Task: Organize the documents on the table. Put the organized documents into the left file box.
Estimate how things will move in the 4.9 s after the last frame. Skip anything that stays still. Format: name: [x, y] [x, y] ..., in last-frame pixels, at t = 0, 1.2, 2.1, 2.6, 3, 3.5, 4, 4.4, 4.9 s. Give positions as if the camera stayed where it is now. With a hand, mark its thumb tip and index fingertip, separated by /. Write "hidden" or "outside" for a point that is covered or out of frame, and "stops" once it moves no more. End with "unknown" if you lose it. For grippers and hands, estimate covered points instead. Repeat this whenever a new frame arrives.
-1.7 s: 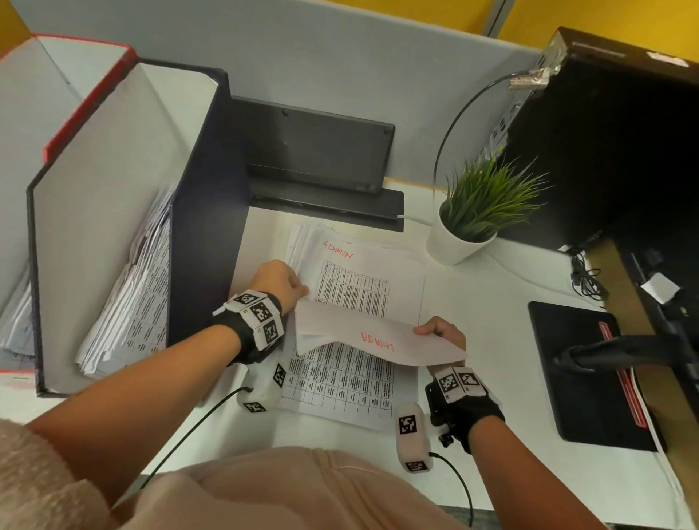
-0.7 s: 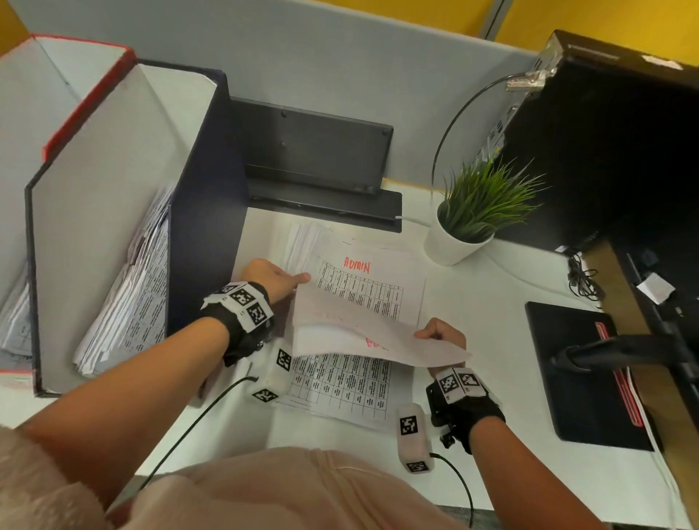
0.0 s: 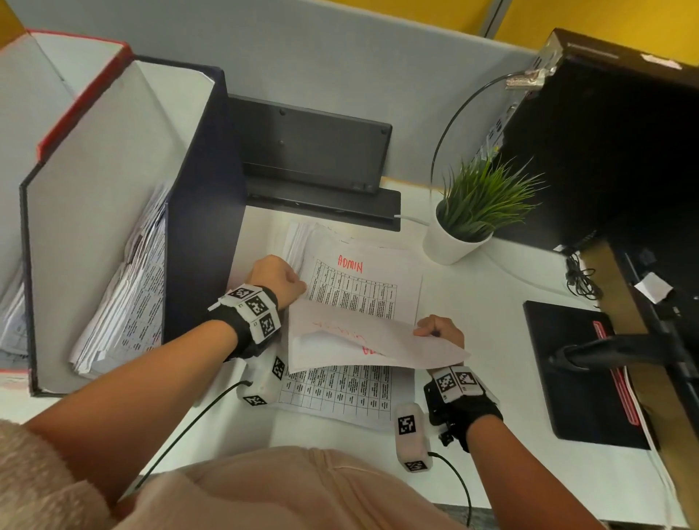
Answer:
printed paper bundle marked ADMIN: [349, 348] [349, 346] [350, 341] [371, 302] [382, 253] [358, 261] [264, 189] [78, 160] [151, 239]
left hand: [301, 283]/[292, 293] [315, 287]/[298, 292] [296, 289]/[305, 287] [333, 290]/[335, 272] [338, 250]/[331, 220] [326, 260]/[319, 247] [243, 185]/[236, 183] [57, 173]/[52, 112] [159, 265]/[139, 247]
right hand: [421, 331]/[423, 329] [420, 339]/[428, 342] [400, 329]/[416, 308] [424, 284]/[428, 277] [430, 242]/[453, 222] [400, 270]/[419, 247] [392, 258]/[413, 239] [388, 320]/[417, 297] [381, 333]/[415, 301]

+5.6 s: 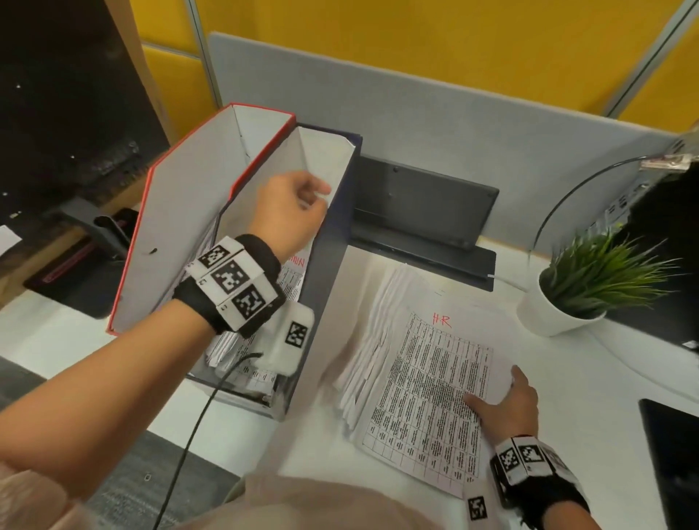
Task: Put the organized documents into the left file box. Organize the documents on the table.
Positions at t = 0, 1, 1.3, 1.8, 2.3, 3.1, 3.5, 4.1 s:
printed paper bundle marked HR: [430, 393] [430, 393] [438, 388] [446, 390] [437, 396] [444, 393] [443, 394] [448, 388]
left hand: [321, 196]/[330, 190] [396, 328]/[385, 334] [396, 313]/[403, 316] [396, 307]/[406, 312] [400, 323]/[392, 331] [394, 320]/[404, 323] [407, 329]/[388, 331] [400, 317]/[409, 322]
right hand: [467, 396]/[515, 368] [454, 396]/[493, 355] [456, 393]/[505, 350] [504, 399]/[508, 393] [506, 407]/[506, 405] [499, 396]/[506, 400] [505, 404]/[520, 411] [511, 400]/[519, 405]

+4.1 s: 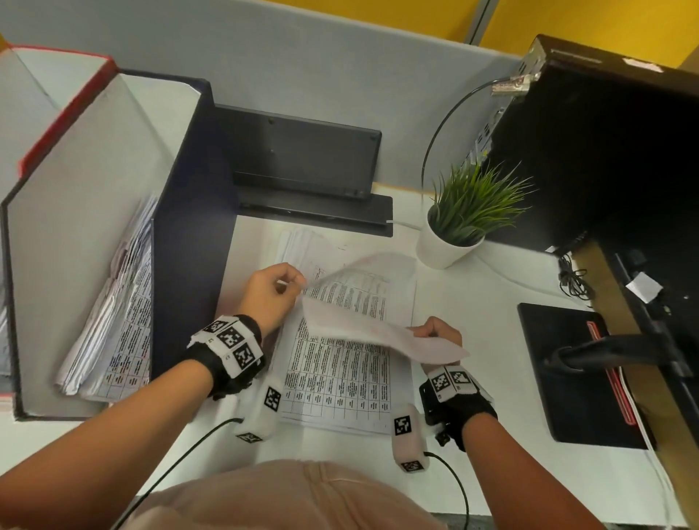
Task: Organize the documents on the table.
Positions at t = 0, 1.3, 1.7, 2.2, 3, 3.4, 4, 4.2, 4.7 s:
printed paper bundle marked HR: [345, 344] [346, 346] [346, 343] [349, 352] [350, 348] [349, 345] [365, 303] [382, 244] [364, 270]
left hand: [297, 283]/[305, 286] [297, 284]/[293, 300] [289, 295]/[301, 294] [301, 288]/[285, 299] [296, 280]/[312, 275] [293, 294]/[308, 299] [327, 286]/[326, 262] [328, 232]/[330, 202] [321, 253]/[318, 236]
right hand: [416, 334]/[420, 338] [411, 331]/[413, 332] [399, 328]/[424, 303] [414, 339]/[424, 344] [421, 340]/[422, 344] [399, 322]/[410, 317] [417, 279]/[423, 274] [442, 231]/[459, 218] [402, 264]/[422, 248]

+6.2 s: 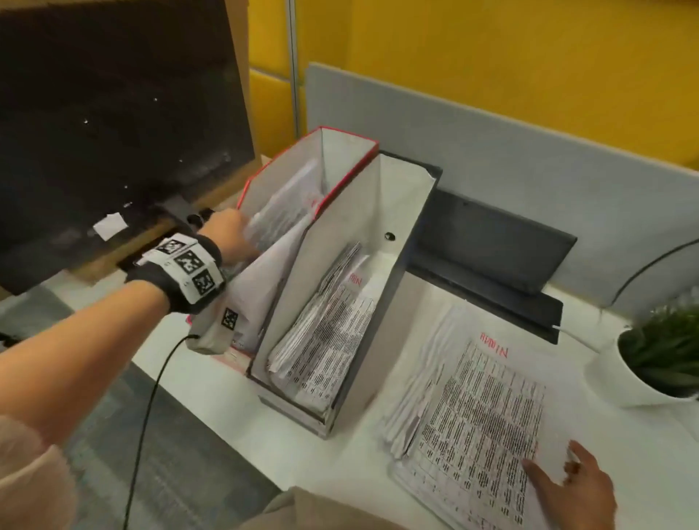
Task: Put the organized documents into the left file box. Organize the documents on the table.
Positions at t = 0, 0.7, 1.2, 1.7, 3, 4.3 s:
printed paper bundle marked HR: [273, 246] [255, 315] stops
printed paper bundle marked ADMIN: [481, 426] [481, 426] [481, 426] [481, 426] [506, 454] [510, 450]
left hand: [260, 248]/[247, 240] [281, 212]/[289, 196] [495, 354]/[500, 353] [454, 370]/[437, 369] [460, 373]/[443, 370] [449, 358]/[436, 363]
right hand: [517, 459]/[567, 446] [518, 461]/[566, 441] [513, 458]/[563, 439] [506, 466]/[560, 441] [546, 469]/[558, 468] [566, 478]/[576, 470]

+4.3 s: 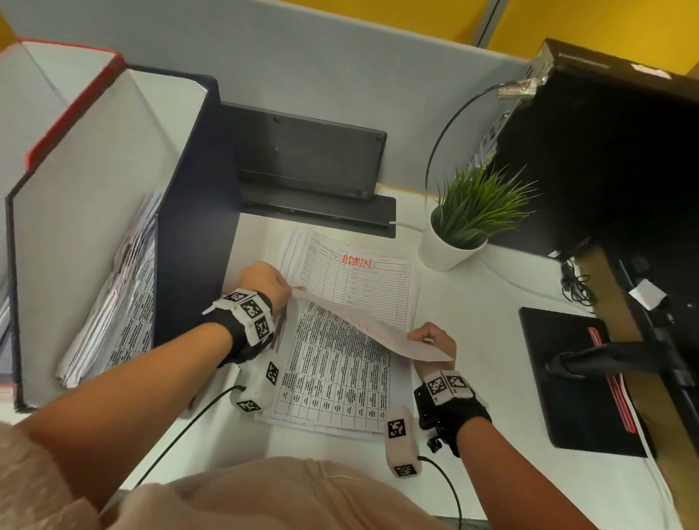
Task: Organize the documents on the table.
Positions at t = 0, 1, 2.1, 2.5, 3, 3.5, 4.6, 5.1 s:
printed paper bundle marked ADMIN: [344, 350] [345, 347] [342, 349] [343, 350] [347, 358] [346, 358] [366, 278] [366, 260]
left hand: [295, 287]/[286, 296] [286, 293]/[295, 298] [295, 283]/[311, 275] [288, 293]/[301, 291] [298, 286]/[287, 292] [301, 288]/[290, 300] [313, 255]/[316, 237] [317, 244]/[318, 222]
right hand: [412, 344]/[413, 335] [395, 329]/[412, 313] [401, 333]/[414, 336] [389, 329]/[403, 310] [413, 346]/[425, 346] [409, 346]/[416, 346] [438, 262]/[439, 261] [415, 265]/[425, 248]

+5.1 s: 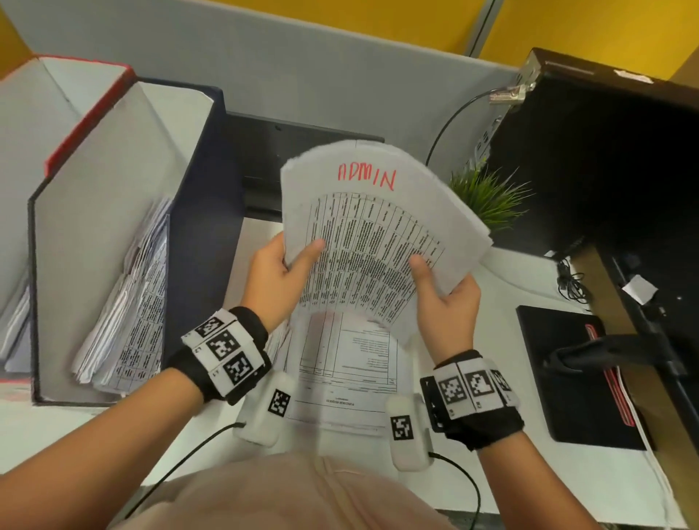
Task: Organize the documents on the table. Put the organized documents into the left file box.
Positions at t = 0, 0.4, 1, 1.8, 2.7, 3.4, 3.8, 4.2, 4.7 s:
printed paper bundle marked ADMIN: [366, 257] [366, 234] [122, 162] [163, 297] [141, 315] stops
printed form sheets marked HR: [352, 361] [352, 361] [352, 361] [352, 361] [352, 361] [340, 330] [342, 337] stops
left hand: [319, 242]/[320, 221] [320, 249]/[321, 248] [61, 183]/[32, 181] [135, 294]/[134, 278] [310, 301]/[289, 307] [301, 278]/[308, 278] [283, 281]/[302, 284] [288, 292]/[286, 297] [293, 274]/[301, 273]
right hand: [413, 261]/[423, 245] [397, 261]/[415, 242] [395, 302]/[408, 287] [387, 348]/[414, 314] [383, 350]/[407, 310] [377, 350]/[405, 298] [397, 332]/[405, 333] [405, 343]/[402, 333] [407, 340]/[410, 340]

